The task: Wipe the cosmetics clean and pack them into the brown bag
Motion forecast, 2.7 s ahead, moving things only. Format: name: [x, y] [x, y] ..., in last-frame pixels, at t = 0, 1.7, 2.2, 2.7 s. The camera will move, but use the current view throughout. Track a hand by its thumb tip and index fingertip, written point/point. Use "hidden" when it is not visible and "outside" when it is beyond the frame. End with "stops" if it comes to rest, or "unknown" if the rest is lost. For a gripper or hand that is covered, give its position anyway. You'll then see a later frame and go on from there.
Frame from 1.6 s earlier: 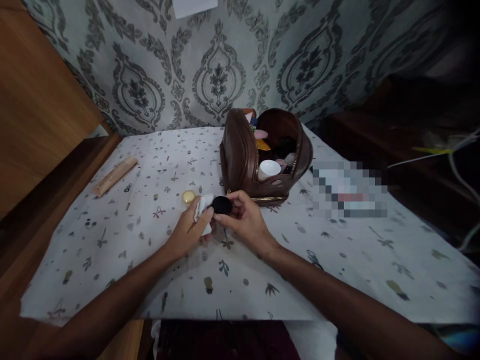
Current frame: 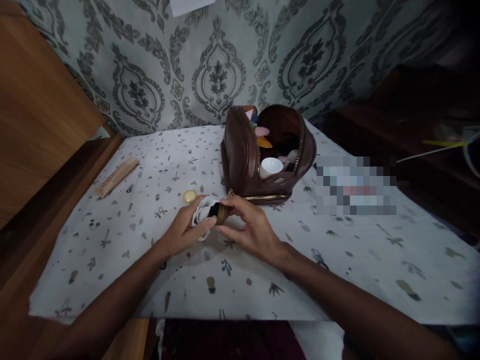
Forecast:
black jar with brown-gold rim: [217, 213] [302, 115] [299, 128] [293, 137]
right hand: [214, 225]/[217, 208] [297, 126]/[294, 107] [295, 136]/[288, 125] [294, 144]/[280, 136]

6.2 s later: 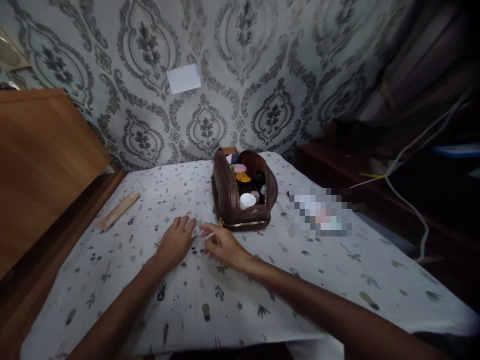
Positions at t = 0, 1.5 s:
white wipe: [197, 232] [190, 252]
left hand: [191, 232]/[195, 222] [191, 228]/[193, 236]
right hand: [205, 244]/[195, 230] [196, 252]/[196, 237]

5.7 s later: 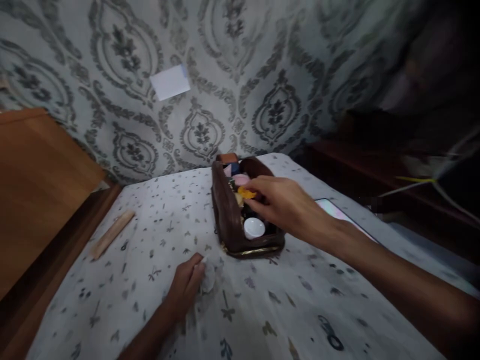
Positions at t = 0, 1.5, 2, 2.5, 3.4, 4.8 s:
white wipe: [206, 277] hidden [162, 272] [166, 273] [149, 278] [147, 282]
beige cosmetic tube: [113, 234] hidden [153, 294] [167, 312] [168, 299] [168, 294]
right hand: [247, 199]/[244, 199] [193, 293]/[204, 302] [194, 271]/[193, 246] [196, 295]/[192, 281] [195, 295]/[200, 289] [196, 290]/[193, 279]

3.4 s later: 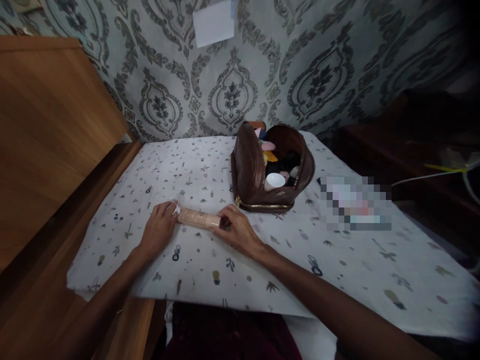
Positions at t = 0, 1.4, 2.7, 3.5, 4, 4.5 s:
white wipe: [176, 211] [175, 213] [210, 219] [196, 197] [196, 198] [194, 201]
beige cosmetic tube: [199, 219] [200, 215] [203, 209] [213, 209] stops
left hand: [177, 214]/[178, 203] [168, 215]/[180, 202] [200, 220]/[214, 206] [194, 201]/[200, 191] [193, 200]/[200, 191] [190, 204]/[197, 193]
right hand: [213, 228]/[219, 224] [216, 224]/[214, 216] [220, 222]/[220, 220] [221, 217]/[216, 211] stops

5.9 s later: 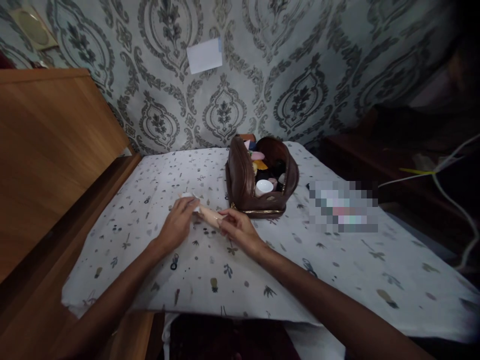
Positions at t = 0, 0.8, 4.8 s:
white wipe: [191, 201] [190, 211] hidden
beige cosmetic tube: [208, 216] [206, 219] [193, 217]
right hand: [216, 221]/[216, 217] [214, 220]/[219, 226] [209, 247]/[203, 230]

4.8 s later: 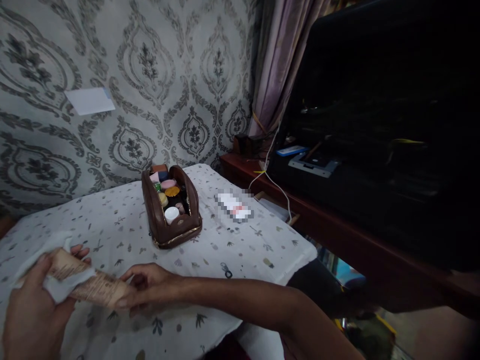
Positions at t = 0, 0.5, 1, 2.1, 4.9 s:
beige cosmetic tube: [89, 284] [89, 280] [70, 270] [92, 304] [97, 267]
right hand: [112, 314]/[114, 291] [113, 322]/[117, 286] [116, 318]/[113, 288] [125, 295]/[117, 278] [114, 306]/[127, 277]

